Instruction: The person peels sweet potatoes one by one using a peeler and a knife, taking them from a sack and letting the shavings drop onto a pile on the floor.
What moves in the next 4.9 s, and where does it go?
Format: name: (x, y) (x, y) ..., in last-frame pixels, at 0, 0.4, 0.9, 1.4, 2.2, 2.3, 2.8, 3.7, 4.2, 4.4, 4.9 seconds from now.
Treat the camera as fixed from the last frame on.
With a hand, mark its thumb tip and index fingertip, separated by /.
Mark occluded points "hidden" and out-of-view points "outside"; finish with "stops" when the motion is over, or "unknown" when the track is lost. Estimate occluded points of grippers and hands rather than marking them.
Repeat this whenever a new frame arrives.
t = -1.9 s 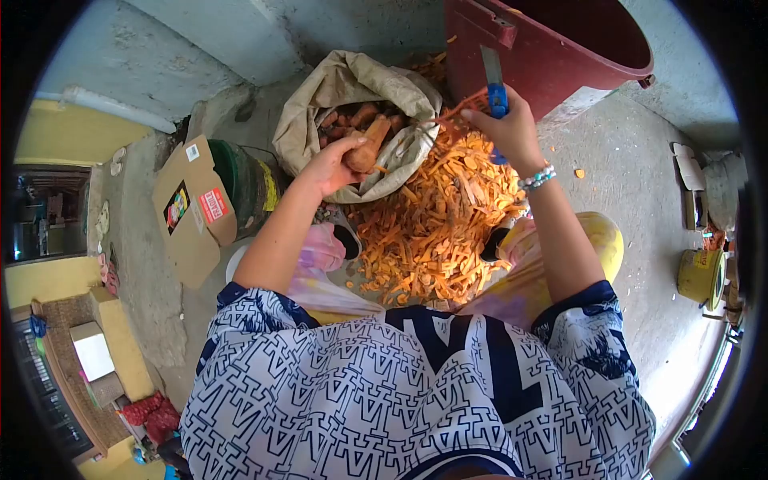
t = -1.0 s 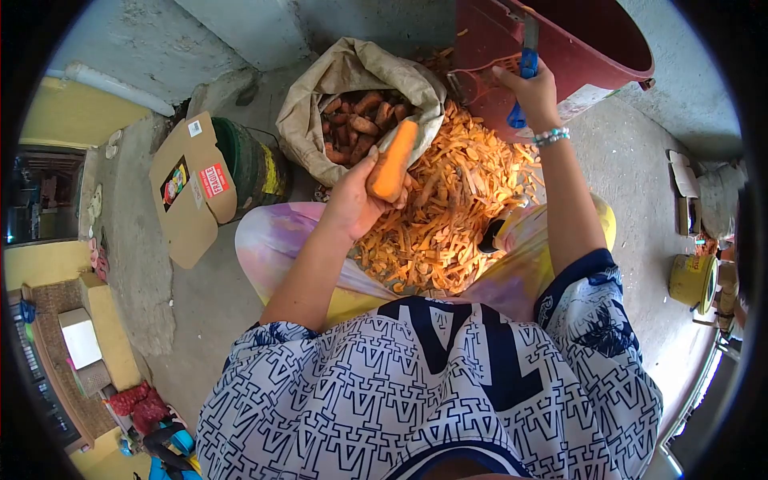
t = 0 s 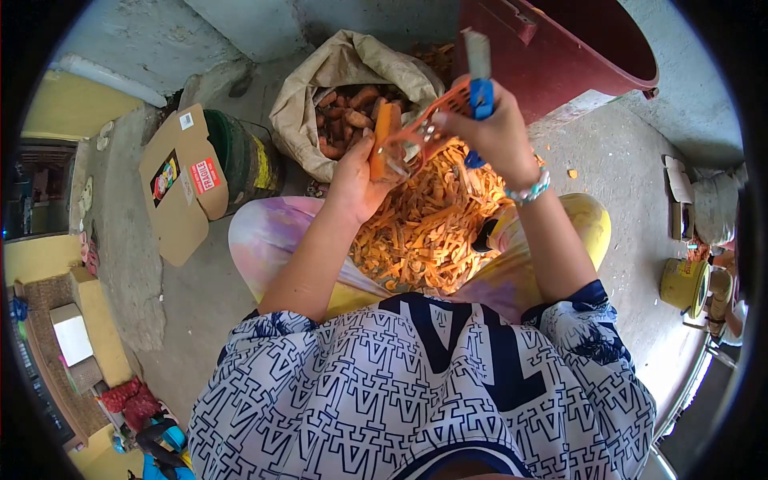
long tapered sweet potato: (385, 142) (404, 153) (383, 136) (385, 150) (376, 142) (380, 138) (395, 158) (396, 147) (391, 155) (398, 148) (383, 149)
orange plastic peeler: (422, 128) (445, 94) (416, 138) (475, 75) (463, 83) (420, 126) (485, 77) (423, 132) (420, 124) (431, 99) (453, 106)
blue-handled utility knife: (480, 96) (482, 76) (464, 106) (519, 66) (508, 72) (476, 101) (527, 67) (462, 100) (466, 95) (475, 78) (510, 90)
left hand: (368, 134)/(394, 130) (380, 138)/(403, 135) (366, 131)/(387, 123) (366, 136)/(398, 139) (359, 134)/(387, 134) (358, 133)/(384, 126) (372, 144)/(398, 145) (371, 135)/(397, 132) (361, 129)/(389, 132) (370, 123)/(399, 137) (361, 136)/(390, 139)
right hand: (439, 111)/(452, 96) (450, 93)/(462, 79) (425, 126)/(437, 111) (477, 74)/(489, 67) (472, 79)/(483, 73) (436, 107)/(448, 94) (487, 72)/(496, 68) (431, 118)/(443, 104) (432, 108)/(445, 92) (438, 90)/(450, 79) (466, 99)/(478, 88)

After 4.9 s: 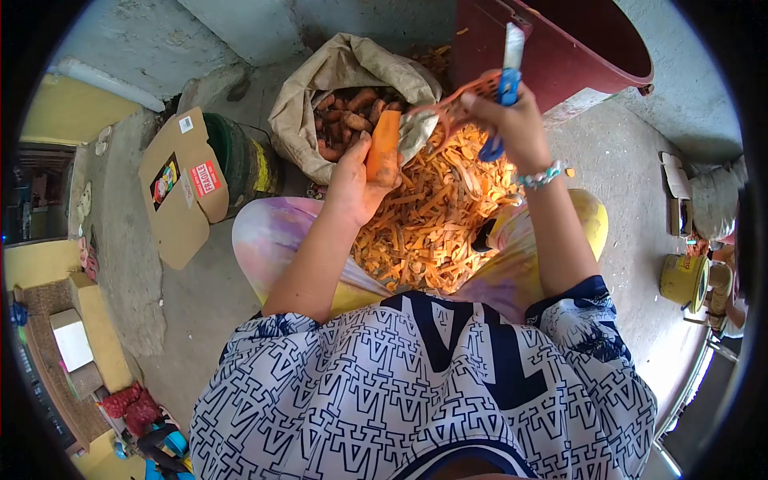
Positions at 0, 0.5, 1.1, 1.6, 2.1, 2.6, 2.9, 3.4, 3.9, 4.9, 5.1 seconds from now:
long tapered sweet potato: (384, 149) (379, 141) (400, 152) (374, 142) (394, 159) (379, 132) (383, 133) (413, 138) (401, 138) (367, 128) (406, 134)
orange plastic peeler: (452, 106) (415, 143) (433, 96) (473, 87) (446, 81) (442, 117) (465, 98) (445, 114) (440, 109) (469, 98) (463, 94)
blue-handled utility knife: (508, 89) (458, 111) (478, 67) (519, 76) (489, 72) (469, 136) (512, 102) (495, 95) (497, 91) (505, 110) (486, 115)
left hand: (362, 137)/(390, 139) (360, 137)/(373, 117) (382, 127)/(402, 128) (384, 136)/(381, 123) (372, 140)/(402, 140) (362, 124)/(372, 115) (391, 139)/(382, 117) (410, 151)/(406, 124) (406, 152)/(399, 126) (368, 126)/(369, 116) (396, 150)/(393, 130)
right hand: (465, 99)/(477, 88) (421, 129)/(433, 116) (441, 83)/(453, 72) (483, 78)/(497, 75) (456, 83)/(469, 78) (451, 114)/(451, 116) (474, 91)/(478, 94) (458, 101)/(464, 102) (453, 94)/(463, 97) (482, 92)/(485, 95) (473, 93)/(470, 96)

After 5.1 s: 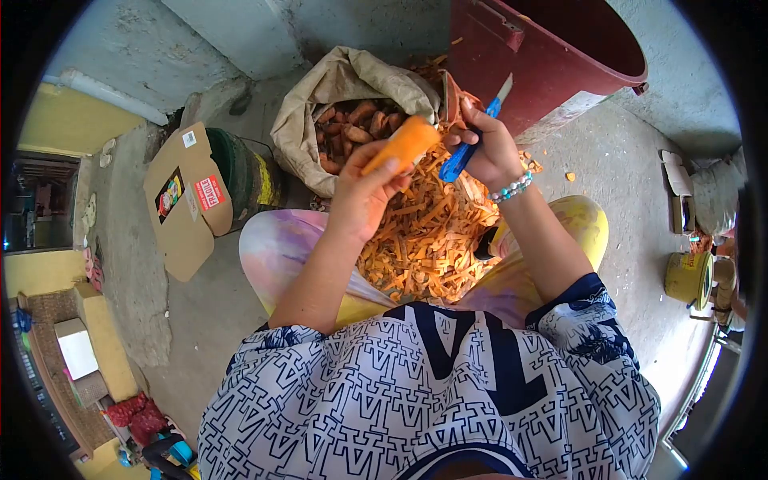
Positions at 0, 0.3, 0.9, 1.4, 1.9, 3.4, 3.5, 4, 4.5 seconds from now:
long tapered sweet potato: (401, 148) (410, 176) (395, 173) (381, 174) (378, 170) hidden hidden hidden hidden
orange plastic peeler: (456, 106) (448, 119) (434, 140) (480, 107) (472, 105) hidden (500, 90) (463, 109) (435, 114)
blue-handled utility knife: (480, 125) (486, 110) (486, 106) (518, 94) (517, 95) hidden (543, 96) (503, 98) (492, 91)
left hand: (392, 163)/(389, 143) (432, 199)/(423, 165) (409, 176)/(397, 162) (395, 174)/(387, 164) (406, 178)/(397, 169) unknown
right hand: (466, 104)/(463, 107) (457, 106)/(457, 107) (445, 120)/(458, 116) (490, 100)/(500, 97) (475, 97)/(484, 94) unknown

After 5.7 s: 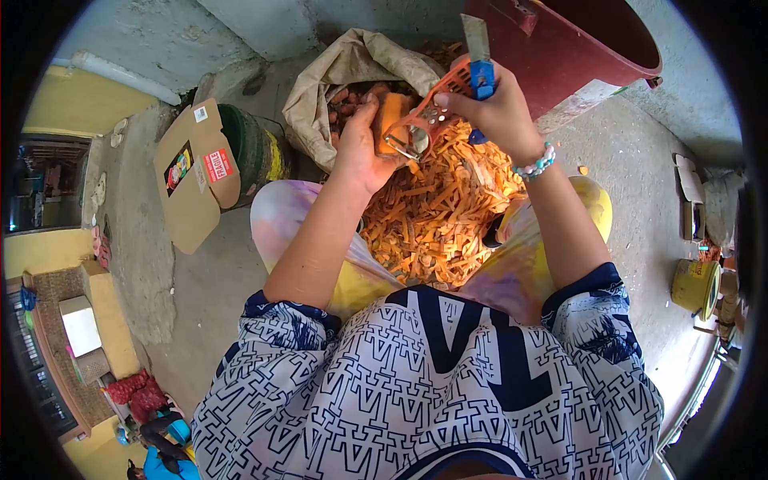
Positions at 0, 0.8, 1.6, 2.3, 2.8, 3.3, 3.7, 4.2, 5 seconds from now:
orange plastic peeler: (430, 113) (422, 110) (422, 114) (419, 116) (419, 109) (456, 62) (447, 60) (415, 109) (470, 49)
blue-handled utility knife: (481, 79) (472, 77) (475, 79) (468, 82) (476, 80) (506, 50) (492, 50) (464, 78) (513, 41)
right hand: (439, 98)/(448, 81) (432, 96)/(441, 78) (429, 100)/(442, 88) (425, 103)/(437, 87) (432, 94)/(447, 84) (472, 55)/(483, 51) (452, 65)/(465, 57) (425, 95)/(439, 85) (470, 49)/(482, 46)

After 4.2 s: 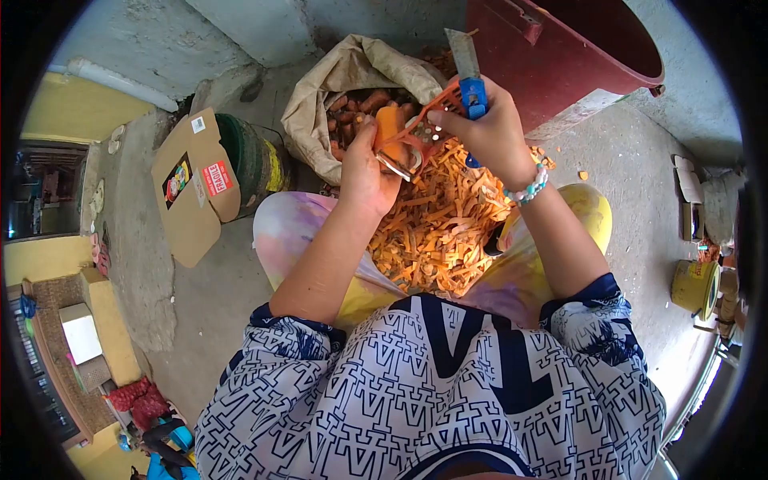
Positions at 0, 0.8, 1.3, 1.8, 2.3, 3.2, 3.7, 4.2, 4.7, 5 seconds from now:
short thick sweet potato: (391, 137) (403, 154) (403, 151) (417, 156) (414, 159) (436, 140) (469, 162) (426, 141) (425, 140) (431, 144)
orange plastic peeler: (421, 128) (476, 62) (443, 107) (486, 90) (454, 129) hidden hidden hidden hidden hidden
blue-handled utility knife: (472, 96) (519, 53) (492, 82) (538, 73) (514, 98) (468, 142) (480, 140) (492, 138) (462, 157) (459, 148)
left hand: (369, 118)/(395, 109) (380, 124)/(406, 124) (384, 123)/(411, 124) (442, 175)/(433, 151) (435, 165)/(424, 144) (458, 158)/(449, 157) (472, 170)/(459, 158) (447, 154)/(432, 138) (446, 161)/(435, 147) (448, 168)/(436, 154)
right hand: (432, 113)/(446, 102) (475, 61)/(488, 58) (457, 92)/(470, 82) (494, 77)/(504, 74) (466, 113)/(479, 105) (492, 153)/(486, 136) (483, 153)/(477, 139) (509, 139)/(501, 128) (484, 157)/(476, 143) (476, 146)/(467, 129)

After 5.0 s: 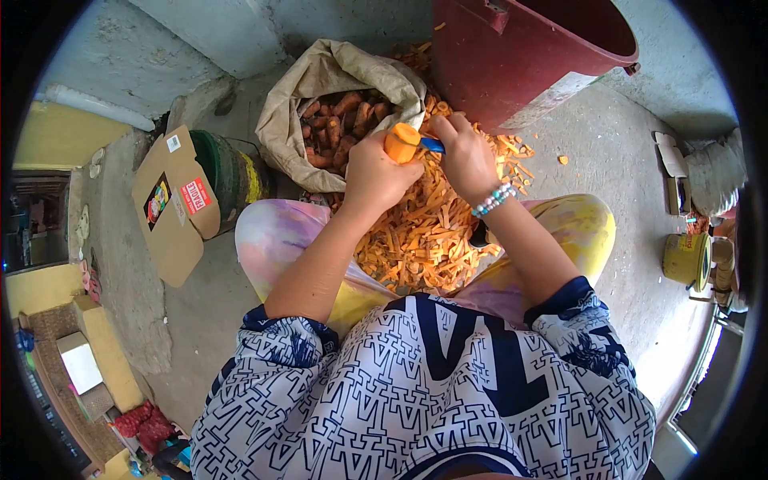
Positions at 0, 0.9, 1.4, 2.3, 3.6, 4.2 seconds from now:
short thick sweet potato: (401, 143) (381, 125) (419, 171) (397, 149) (386, 146) (387, 151)
orange plastic peeler: hidden (456, 148) hidden hidden (478, 109) (507, 69)
blue-handled utility knife: (430, 144) (469, 121) (425, 147) (441, 157) (502, 86) (559, 76)
left hand: (419, 166)/(407, 153) (375, 120)/(384, 110) (432, 192)/(423, 160) (421, 169)/(410, 151) (411, 165)/(395, 140) (397, 159)/(380, 134)
right hand: (448, 140)/(437, 124) (465, 136)/(465, 116) (447, 151)/(439, 133) (460, 146)/(446, 130) (487, 98)/(495, 94) (519, 62)/(529, 74)

